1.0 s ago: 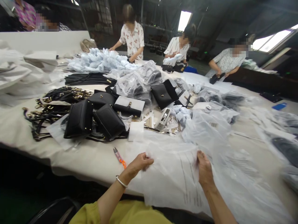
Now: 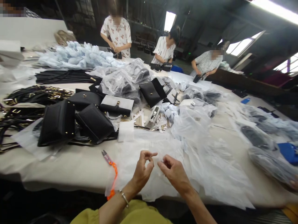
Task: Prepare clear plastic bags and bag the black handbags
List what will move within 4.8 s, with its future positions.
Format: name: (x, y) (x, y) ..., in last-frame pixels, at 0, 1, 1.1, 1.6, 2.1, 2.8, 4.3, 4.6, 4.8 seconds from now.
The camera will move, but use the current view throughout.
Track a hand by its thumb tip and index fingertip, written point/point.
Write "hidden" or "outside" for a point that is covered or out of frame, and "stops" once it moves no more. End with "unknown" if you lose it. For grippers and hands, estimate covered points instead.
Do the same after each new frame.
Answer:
thread snips with orange cord: (107, 157) (107, 157) (107, 157) (107, 157) (107, 157) (107, 157) (103, 153) (148, 157) (158, 163)
clear plastic bag with printed text: (163, 168) (163, 166) (163, 166) (168, 172) (170, 176) (169, 205) hidden (145, 170) (148, 165)
left hand: (154, 162)/(153, 153) (149, 148)/(150, 152) (150, 148)/(150, 152) (157, 151)/(154, 157) unknown
right hand: (159, 163)/(165, 169) (160, 168)/(157, 166) (159, 167)/(158, 165) (160, 168)/(160, 170) (164, 172)/(162, 172) (169, 198)/(173, 208) (103, 156)/(102, 156) (143, 155)/(144, 164) (154, 162)/(154, 170)

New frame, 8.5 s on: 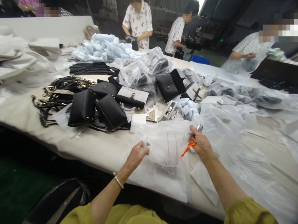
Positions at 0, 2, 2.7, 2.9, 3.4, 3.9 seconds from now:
thread snips with orange cord: (197, 132) (205, 178) (231, 196) (184, 149) (176, 140) (179, 141)
clear plastic bag with printed text: (168, 146) (164, 156) (161, 157) (161, 157) (153, 152) (156, 154)
left hand: (150, 149)/(148, 146) (147, 162)/(146, 168) (133, 149)/(131, 141) (162, 147)/(167, 139) (145, 138)/(146, 128) (154, 148)/(156, 138)
right hand: (191, 126)/(195, 130) (200, 172)/(195, 178) (213, 180)/(212, 178) (181, 142)/(178, 135) (170, 139)/(170, 132) (173, 137)/(171, 130)

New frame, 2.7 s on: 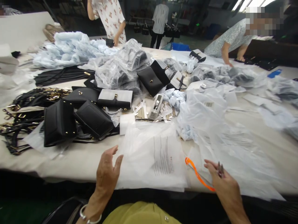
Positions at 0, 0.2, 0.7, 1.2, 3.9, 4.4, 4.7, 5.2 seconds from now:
thread snips with orange cord: (220, 172) (172, 142) (167, 132) (170, 132) hidden (195, 170) (207, 174) (246, 184)
clear plastic bag with printed text: (153, 156) (153, 156) (147, 150) (150, 152) (137, 160) stops
clear plastic bag with barcode: (205, 113) (205, 113) (205, 113) (205, 113) hidden (178, 150) (185, 157) (180, 176)
left hand: (122, 155)/(118, 147) (152, 145)/(155, 136) (137, 138)/(135, 128) (148, 145)/(148, 135) unknown
right hand: (203, 163)/(203, 160) (168, 136)/(165, 129) (162, 133)/(160, 126) (164, 130)/(161, 124) unknown

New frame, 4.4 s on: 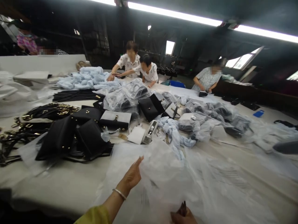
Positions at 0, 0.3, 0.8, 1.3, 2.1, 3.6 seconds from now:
thread snips with orange cord: (183, 211) (196, 214) (229, 222) outside (201, 167) (194, 181)
clear plastic bag with barcode: (165, 180) (171, 189) (164, 211) (156, 223) (189, 218) (144, 195)
left hand: (141, 156)/(148, 156) (147, 162)/(145, 155) (142, 171)/(142, 171) (137, 165)/(136, 166) (133, 171)/(139, 168) (115, 202)/(117, 212)

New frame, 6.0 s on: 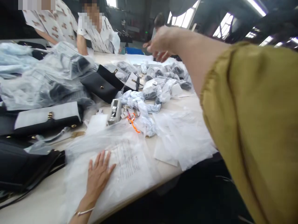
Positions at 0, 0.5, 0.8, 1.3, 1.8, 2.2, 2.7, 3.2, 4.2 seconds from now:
clear plastic bag with printed text: (184, 136) (184, 136) (184, 136) (185, 137) (193, 142) (194, 155) (189, 154) (188, 149) (194, 144)
left hand: (112, 165)/(109, 154) (137, 172)/(138, 168) (171, 147)/(161, 143) (166, 145)/(164, 150) (174, 152)/(171, 151) (173, 168)/(173, 165) (169, 161)/(165, 163) (172, 136)/(172, 137) (190, 142)/(187, 144)
right hand: (154, 44)/(155, 61) (209, 138)/(212, 138) (176, 135)/(179, 129) (193, 143)/(192, 145) (172, 142)/(173, 130) (182, 144)/(178, 129) (183, 145)/(185, 147) (182, 140)/(181, 136) (197, 139)/(198, 142)

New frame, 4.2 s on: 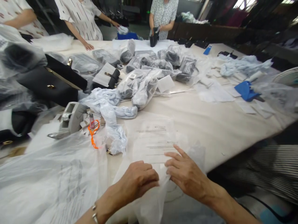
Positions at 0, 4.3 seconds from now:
clear plastic bag with printed text: (158, 190) (171, 174)
left hand: (156, 179)/(153, 181) (174, 150)/(176, 153)
right hand: (171, 172)/(172, 177) (204, 199)/(205, 204)

